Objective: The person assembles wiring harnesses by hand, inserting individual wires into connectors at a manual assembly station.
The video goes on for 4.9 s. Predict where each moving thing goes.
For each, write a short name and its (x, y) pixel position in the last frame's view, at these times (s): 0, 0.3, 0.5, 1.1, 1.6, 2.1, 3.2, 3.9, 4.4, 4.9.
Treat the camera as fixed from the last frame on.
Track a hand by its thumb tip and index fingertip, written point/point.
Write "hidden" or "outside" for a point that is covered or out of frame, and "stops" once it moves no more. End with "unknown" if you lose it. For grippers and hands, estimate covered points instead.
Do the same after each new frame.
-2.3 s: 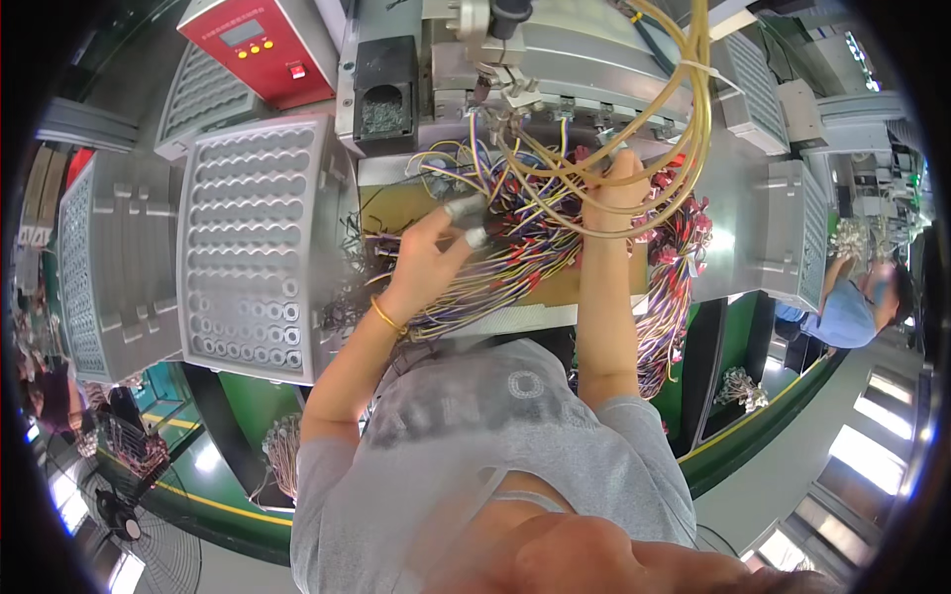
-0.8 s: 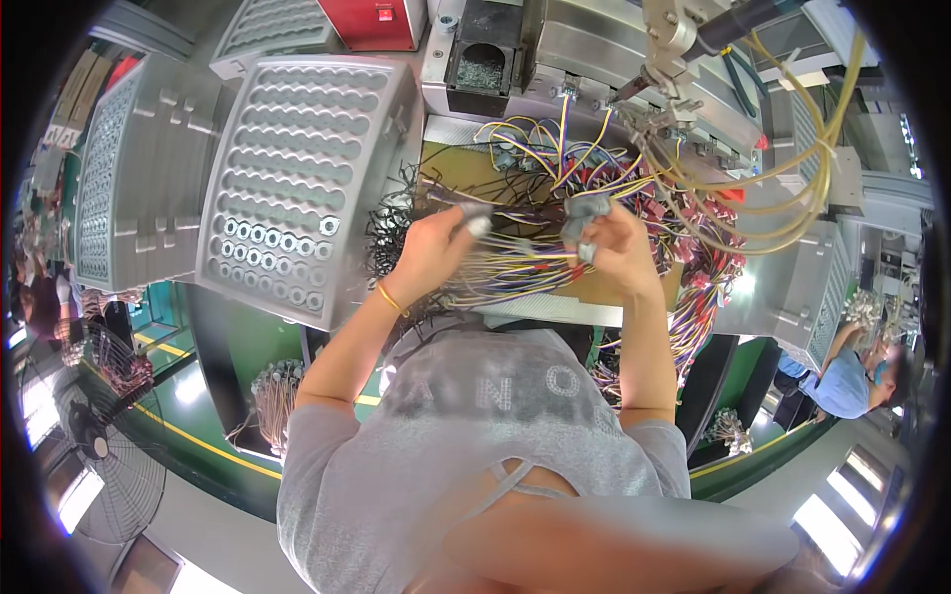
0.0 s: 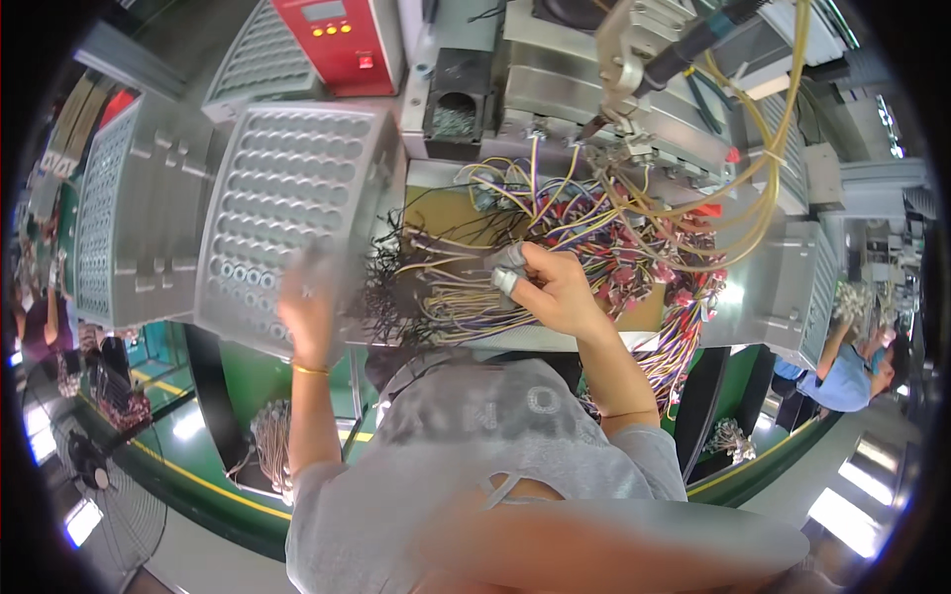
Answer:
yellow, purple and white wire harness: (513, 261) (512, 256) (515, 258) (559, 239) (559, 239) (584, 242) (640, 222) hidden hidden hidden
yellow, purple and white wire harness: hidden hidden hidden hidden hidden hidden (502, 262) (547, 263) (525, 255) (560, 253)
small round metal connector: hidden (283, 263) (315, 250) (481, 251) (492, 258) (537, 251) (672, 184) hidden hidden hidden
small round metal connector: hidden hidden hidden hidden hidden hidden hidden hidden (220, 262) (496, 258)
left hand: (325, 268)/(310, 243) (315, 270)/(300, 258) (322, 258)/(316, 237) (475, 268)/(477, 226) (486, 273)/(493, 234) (529, 258)/(546, 228) (496, 281)/(512, 271) (378, 239)/(373, 214) (224, 256)/(216, 247) (491, 274)/(497, 236)
right hand: (505, 274)/(504, 269) (498, 269)/(498, 264) (497, 268)/(497, 261) (509, 256)/(509, 253) (518, 261)/(526, 262) (540, 251)/(533, 245) (686, 187)/(673, 183) (546, 284)/(540, 268) (525, 268)/(518, 254) (523, 264)/(530, 267)

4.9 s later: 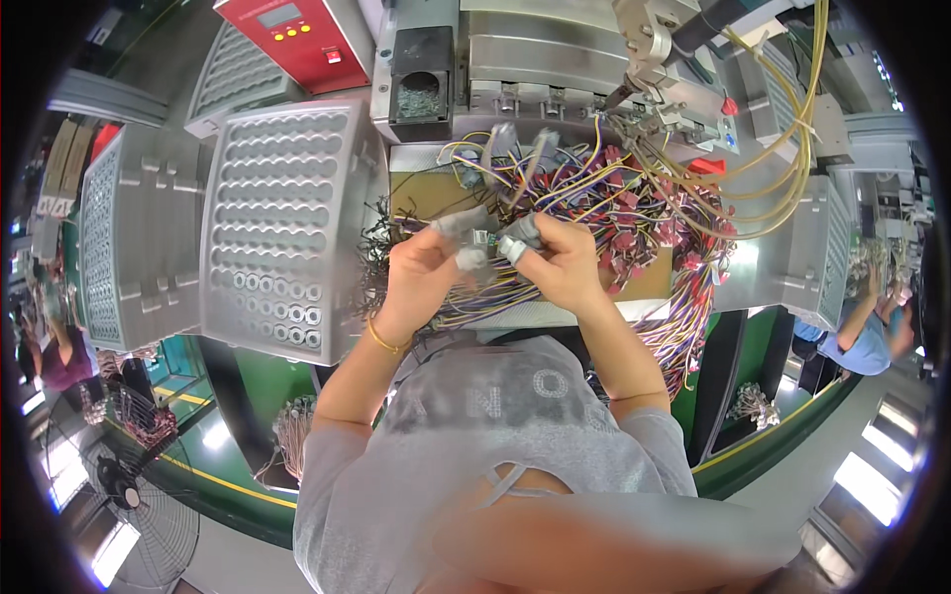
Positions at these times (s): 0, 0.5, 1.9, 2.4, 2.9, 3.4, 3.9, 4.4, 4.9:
yellow, purple and white wire harness: (547, 226) (551, 229) (656, 186) (647, 195) (662, 192) (655, 197) (665, 191) stops
small round metal connector: (480, 238) (500, 240) (674, 149) hidden hidden hidden (661, 134) stops
left hand: (476, 254)/(479, 214) (490, 245)/(498, 222) (477, 236)/(483, 215) (409, 209)/(409, 191) (411, 212)/(427, 199) (386, 190)/(398, 167) (403, 192)/(404, 169) (390, 204)/(392, 177) (388, 220)/(390, 192)
right hand: (509, 240)/(517, 243) (516, 257)/(522, 252) (682, 150)/(677, 146) (709, 175)/(686, 158) (712, 170)/(681, 142) (709, 173)/(673, 146) (723, 178)/(685, 140) stops

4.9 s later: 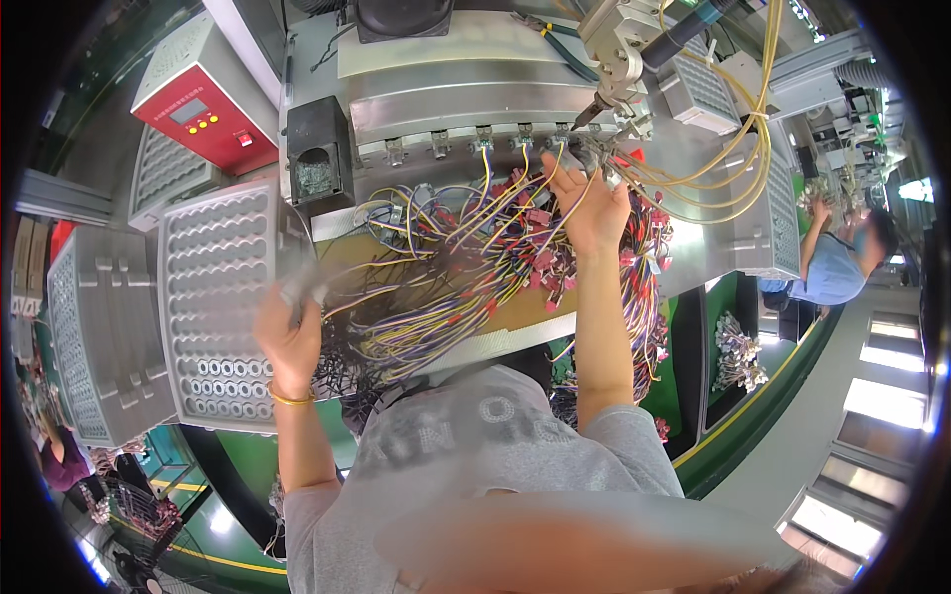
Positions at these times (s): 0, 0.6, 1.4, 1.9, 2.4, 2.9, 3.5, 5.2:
yellow, purple and white wire harness: hidden hidden hidden (344, 292) (367, 288) (369, 277) (361, 282) (419, 238)
small round metal connector: hidden hidden (192, 381) (279, 317) (327, 300) (323, 304) (328, 302) (382, 169)
left hand: (313, 294)/(308, 268) (337, 319)/(349, 301) (199, 373)/(187, 383) (306, 312)/(295, 278) (353, 302)/(352, 285) (360, 311)/(347, 270) (363, 306)/(354, 276) (337, 298)/(343, 280)
right hand: (625, 178)/(583, 147) (490, 274)/(480, 240) (387, 254)/(369, 242) (374, 272)/(354, 267) (382, 293)/(368, 285) (381, 289)/(371, 273) (384, 292)/(382, 287) (407, 170)/(400, 185)

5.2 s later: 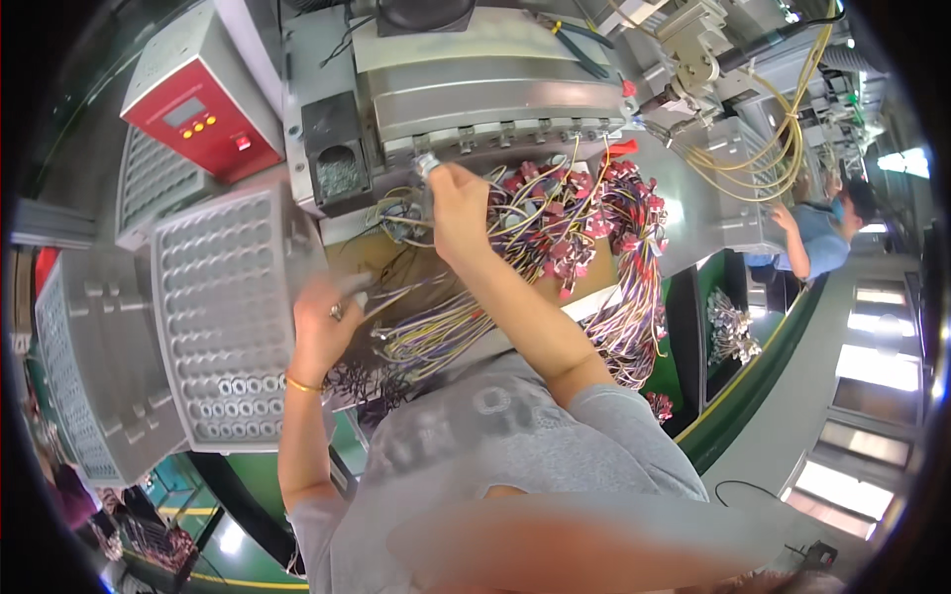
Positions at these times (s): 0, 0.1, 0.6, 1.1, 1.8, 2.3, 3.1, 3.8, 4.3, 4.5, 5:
yellow, purple and white wire harness: (464, 230) (460, 226) (453, 226) (442, 219) (433, 207) stops
small round metal connector: (337, 310) (334, 304) (321, 300) (321, 300) (321, 316) (321, 331) (228, 354) (239, 296) (239, 297) (238, 297) (334, 309)
left hand: (359, 298)/(366, 278) (359, 292)/(360, 272) (340, 281)/(341, 261) (338, 286)/(337, 266) (316, 285)/(320, 264) (362, 321)/(355, 285) (227, 354)/(215, 342) (248, 306)/(228, 295) (259, 279)/(246, 266) (247, 299)/(234, 282) (326, 321)/(321, 292)
right hand: (430, 163)/(423, 178) (432, 174)/(434, 197) (441, 177)/(430, 186) (451, 155)/(434, 168) (420, 274)/(407, 255) (420, 291)/(402, 258) (410, 286)/(398, 276) (636, 159)/(638, 145) (624, 134)/(629, 118) (628, 125)/(638, 118) (447, 292)/(441, 252)

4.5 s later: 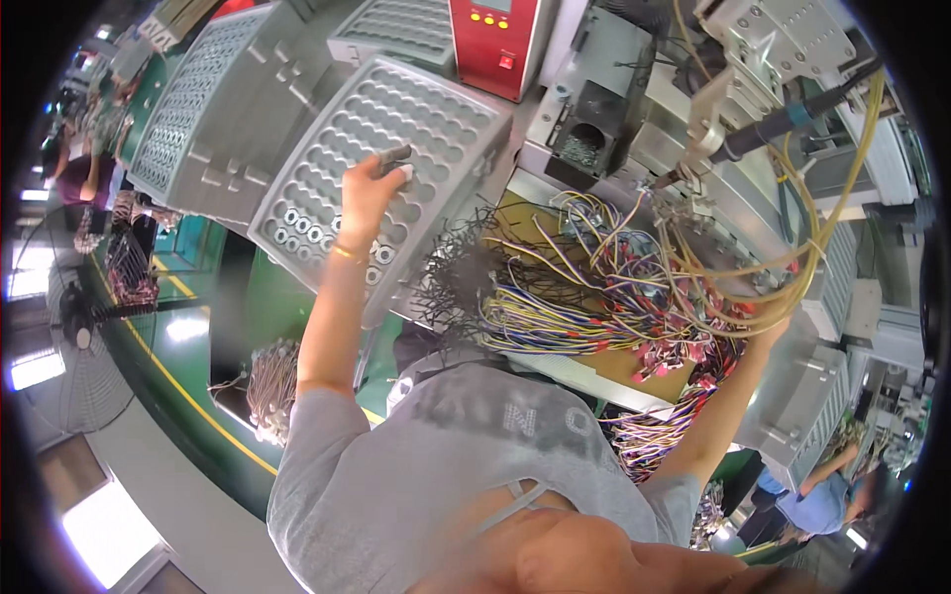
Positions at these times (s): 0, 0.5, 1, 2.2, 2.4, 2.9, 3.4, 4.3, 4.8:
yellow, purple and white wire harness: (565, 263) (562, 265) (545, 264) (573, 271) (573, 271) (573, 271) (573, 271) (584, 268) (594, 275)
small round metal connector: (401, 165) (474, 237) (478, 259) (474, 273) (532, 327) (560, 348) (558, 330) (510, 259) (524, 257)
left hand: (407, 172)/(407, 151) (469, 239)/(481, 216) (486, 261)/(500, 247) (461, 274)/(466, 241) (516, 323)/(528, 291) (535, 346)/(549, 320) (535, 341)/(549, 304) (499, 271)/(513, 246) (513, 275)/(524, 243)
right hand: (768, 289)/(778, 289) (568, 299)/(591, 266) (527, 272)/(527, 246) (587, 389)/(599, 368) (583, 379)/(594, 366) (572, 364)/(590, 327) (558, 361)/(565, 338) (548, 267)/(543, 244) (568, 270)/(568, 253)

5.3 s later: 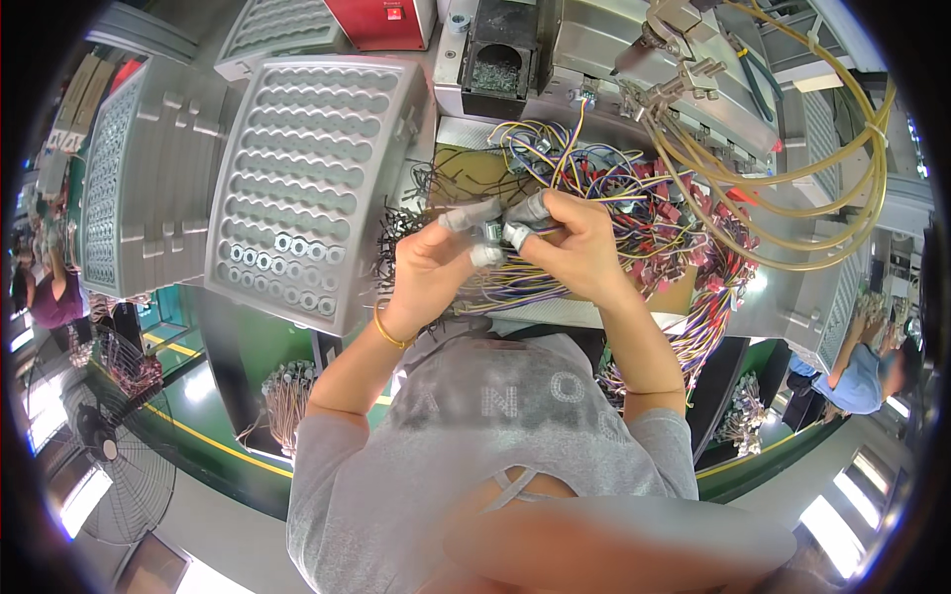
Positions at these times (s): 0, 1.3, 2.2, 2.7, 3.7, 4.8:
yellow, purple and white wire harness: (553, 218) (622, 175) (613, 162) stops
yellow, purple and white wire harness: hidden (529, 214) (573, 193) (546, 213) (571, 218) (573, 227)
small round metal connector: (492, 232) (632, 123) (629, 110) stops
small round metal connector: hidden hidden hidden (314, 220) (506, 217) (533, 212)
left hand: (490, 253)/(489, 206) (417, 191)/(419, 170) (331, 223)/(321, 208) (323, 222)/(317, 198) (502, 242)/(503, 191) (526, 218)/(540, 194)
right hand: (525, 231)/(524, 219) (643, 136)/(629, 128) (545, 191)/(537, 161) (512, 220)/(507, 208) (532, 223)/(539, 221) (545, 226)/(543, 220)

